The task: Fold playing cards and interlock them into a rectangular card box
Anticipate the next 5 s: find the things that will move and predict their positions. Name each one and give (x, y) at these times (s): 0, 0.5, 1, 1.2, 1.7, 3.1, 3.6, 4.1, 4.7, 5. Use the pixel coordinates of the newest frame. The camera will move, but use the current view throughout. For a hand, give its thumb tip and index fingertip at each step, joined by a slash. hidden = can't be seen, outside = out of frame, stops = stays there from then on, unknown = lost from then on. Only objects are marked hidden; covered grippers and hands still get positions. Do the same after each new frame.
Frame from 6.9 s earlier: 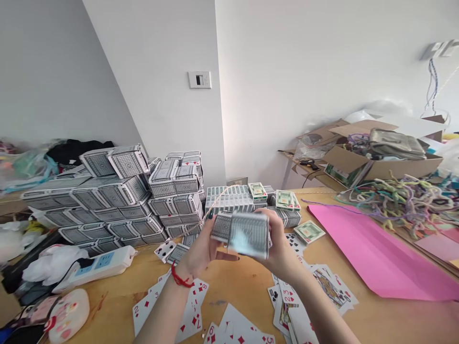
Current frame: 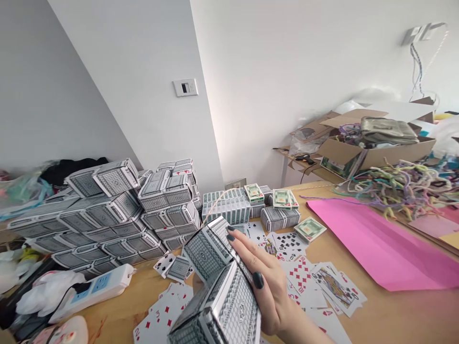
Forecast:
L-shaped playing card box: (217, 291) (221, 252) (233, 239) (238, 238) (239, 244) (229, 280) (244, 264) (229, 253) (232, 254) (243, 268)
right hand: (255, 280)/(233, 243) (250, 242)/(241, 217) (252, 231)/(245, 221) (254, 226)/(249, 221) (256, 227)/(261, 209) (241, 242)/(241, 253) (259, 229)/(263, 236) (248, 231)/(240, 229) (249, 230)/(246, 239) (254, 228)/(249, 236)

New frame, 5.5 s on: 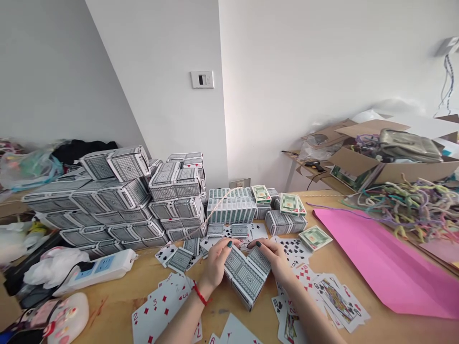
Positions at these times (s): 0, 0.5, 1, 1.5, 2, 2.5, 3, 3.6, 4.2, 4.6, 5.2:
L-shaped playing card box: (247, 274) (247, 277) (248, 267) (246, 273) (243, 266) (241, 267) (241, 262) (246, 255) (237, 271) (239, 279) (238, 280)
left hand: (231, 245)/(241, 247) (232, 248)/(238, 254) (226, 248)/(234, 246) (222, 243)/(232, 243) (224, 248)/(223, 230) (223, 248)/(231, 237) unknown
right hand: (258, 244)/(253, 251) (258, 243)/(253, 254) (267, 243)/(260, 231) (259, 246)/(255, 245) (259, 248)/(254, 246) (254, 256)/(249, 251) (258, 261)/(247, 245) (274, 236)/(262, 239) (257, 257)/(251, 250) (253, 256)/(248, 259) (257, 265)/(245, 256)

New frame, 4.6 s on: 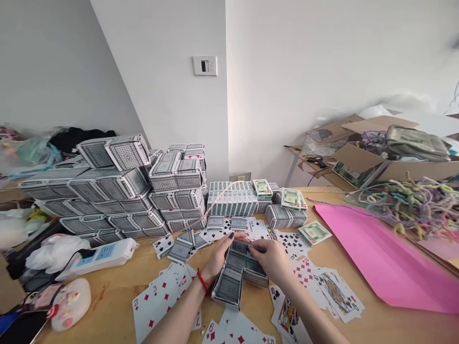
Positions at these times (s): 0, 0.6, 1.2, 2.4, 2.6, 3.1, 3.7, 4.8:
L-shaped playing card box: (238, 269) (237, 271) (245, 263) (251, 268) (250, 263) (251, 265) (250, 268) (249, 286)
left hand: (234, 236)/(245, 235) (222, 232)/(233, 236) (215, 232)/(226, 224) (232, 250)/(238, 236) (230, 254)/(237, 235) (212, 242)/(221, 231) (223, 266)/(224, 236) (203, 253)/(203, 243)
right hand: (253, 248)/(247, 251) (257, 257)/(245, 248) (273, 235)/(264, 233) (257, 242)/(249, 241) (256, 239)/(248, 238) (267, 237)/(256, 231) (255, 245)/(249, 241) (259, 242)/(261, 233)

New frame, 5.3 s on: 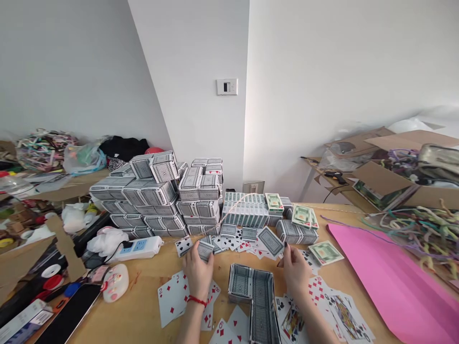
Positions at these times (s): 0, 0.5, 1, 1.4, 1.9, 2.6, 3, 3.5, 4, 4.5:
folded playing card: (205, 250) (227, 253) (228, 252) (232, 250) (234, 250) (235, 254) (239, 257) (245, 261) (233, 249) (229, 248)
grey-backed playing card: (270, 241) (258, 249) (252, 257) (255, 253) (253, 256) (253, 261) (254, 262) (255, 264) (244, 247) (240, 244)
left hand: (209, 254)/(201, 242) (232, 259)/(224, 244) (231, 259)/(225, 242) (226, 256)/(226, 243) (229, 257)/(228, 243) (228, 258)/(228, 246) (232, 259)/(234, 249) (239, 262)/(242, 260) (229, 253)/(229, 251) (226, 251)/(225, 249)
right hand: (285, 248)/(281, 254) (274, 249)/(271, 256) (264, 255)/(264, 253) (267, 253)/(266, 256) (264, 254)/(261, 256) (264, 258)/(258, 261) (264, 258)/(257, 259) (260, 255)/(255, 259) (262, 256)/(261, 240) (251, 240)/(253, 229)

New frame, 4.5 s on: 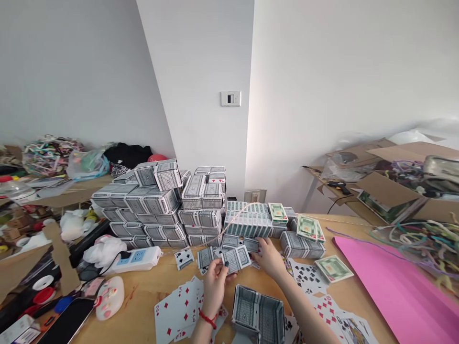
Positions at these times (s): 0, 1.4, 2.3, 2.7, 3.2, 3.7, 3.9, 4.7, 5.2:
folded playing card: (231, 260) (242, 253) (237, 251) (238, 251) (240, 255) stops
grey-backed playing card: (242, 256) (252, 248) (248, 247) (249, 248) (253, 252) (252, 255) stops
folded playing card: (252, 246) (263, 253) (264, 251) (265, 251) (266, 252) (266, 253) (267, 254) (262, 256) (262, 256)
left hand: (228, 264)/(227, 262) (239, 255)/(236, 254) (234, 255)/(229, 252) (234, 256)/(231, 255) (237, 259)/(234, 258) (237, 260)/(232, 259) (236, 260)/(232, 259) (240, 261)/(236, 262) (240, 259)/(238, 260)
right hand: (254, 252)/(255, 240) (265, 253)/(263, 254) (267, 253)/(264, 254) (268, 253)/(264, 254) (266, 253)/(264, 255) (266, 253)/(266, 258) (267, 253)/(265, 258) (263, 256)/(262, 261) (258, 259)/(259, 259)

